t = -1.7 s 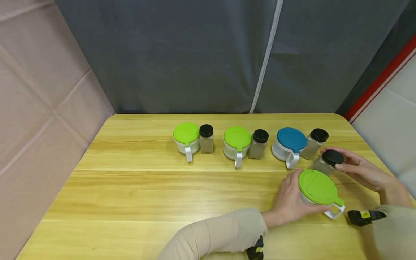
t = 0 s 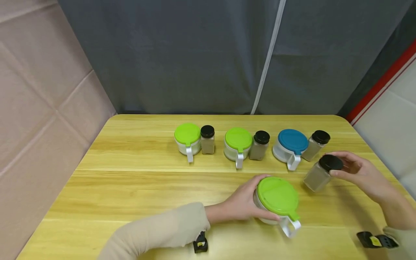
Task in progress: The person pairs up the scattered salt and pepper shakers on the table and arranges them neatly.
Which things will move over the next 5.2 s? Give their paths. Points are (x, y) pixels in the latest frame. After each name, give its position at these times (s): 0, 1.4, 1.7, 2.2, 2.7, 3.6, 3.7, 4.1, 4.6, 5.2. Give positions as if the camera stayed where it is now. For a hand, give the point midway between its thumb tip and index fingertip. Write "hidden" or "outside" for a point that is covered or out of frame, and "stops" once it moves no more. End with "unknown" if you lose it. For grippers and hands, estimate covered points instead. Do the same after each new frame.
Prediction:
green-lidded seasoning pot: (277, 200) (210, 188) (199, 189) (187, 187) (179, 186) (178, 185) (178, 186) (179, 185) (179, 183) (176, 181)
black-capped glass shaker: (323, 173) (297, 181) (288, 183) (271, 184) (251, 183) (216, 182) (213, 182) (205, 183) (205, 183) (201, 180)
left hand: (276, 196) (207, 184) (196, 185) (184, 183) (176, 181) (175, 181) (175, 182) (175, 181) (175, 179) (171, 176)
right hand: (331, 164) (302, 173) (292, 175) (274, 176) (253, 176) (215, 175) (212, 176) (203, 177) (201, 178) (197, 176)

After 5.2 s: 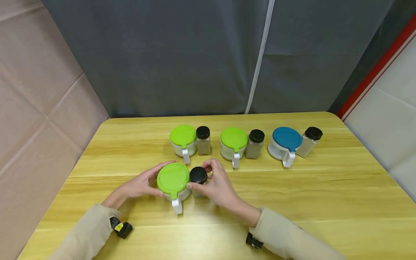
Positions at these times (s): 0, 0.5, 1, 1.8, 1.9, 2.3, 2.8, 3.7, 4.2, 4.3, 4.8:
left hand: (168, 178) (168, 176) (167, 176) (172, 156) (178, 157) (200, 165) (229, 186) (256, 198) (263, 191) (265, 189) (270, 181)
right hand: (195, 177) (194, 176) (194, 177) (227, 174) (233, 174) (253, 173) (273, 171) (300, 165) (313, 162) (316, 161) (324, 157)

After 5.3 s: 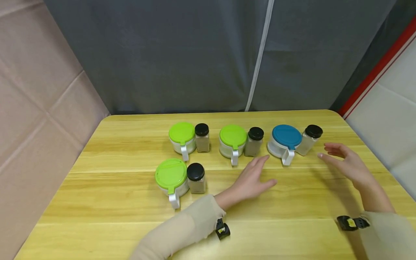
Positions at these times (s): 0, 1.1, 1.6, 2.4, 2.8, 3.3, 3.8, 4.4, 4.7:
blue-lidded seasoning pot: (285, 141) (285, 141) (285, 141) (286, 140) (287, 141) (290, 144) (291, 145) (293, 150) (293, 151)
left hand: (273, 168) (277, 153) (279, 141) (279, 136) (281, 137) (288, 140) (291, 141) (293, 145) (292, 146)
right hand: (326, 150) (325, 141) (322, 138) (319, 134) (318, 133) (317, 133) (317, 133) (317, 134) (318, 136)

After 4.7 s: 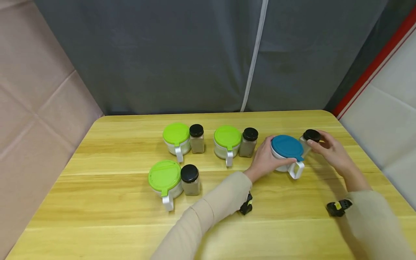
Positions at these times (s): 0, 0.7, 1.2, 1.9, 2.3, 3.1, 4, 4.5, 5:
blue-lidded seasoning pot: (287, 152) (293, 160) (294, 167) (284, 177) (270, 181) (248, 183) (237, 188) stops
black-capped glass shaker: (308, 142) (311, 145) (316, 152) (319, 165) (313, 169) (299, 174) (275, 182) (269, 186) (267, 186)
left hand: (286, 147) (292, 155) (293, 163) (282, 172) (269, 176) (247, 179) (236, 185) stops
right hand: (312, 137) (316, 142) (321, 150) (325, 158) (321, 161) (309, 166) (282, 174) (274, 179) (272, 178)

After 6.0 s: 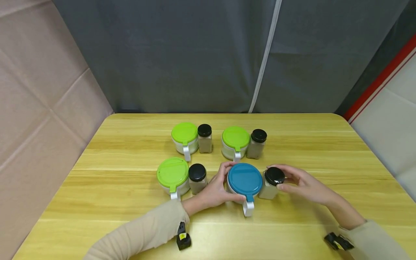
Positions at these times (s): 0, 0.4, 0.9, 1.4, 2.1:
left hand: (241, 180) (241, 176) (241, 175) (239, 173) (233, 172)
right hand: (275, 177) (274, 175) (274, 174) (274, 174) (293, 162)

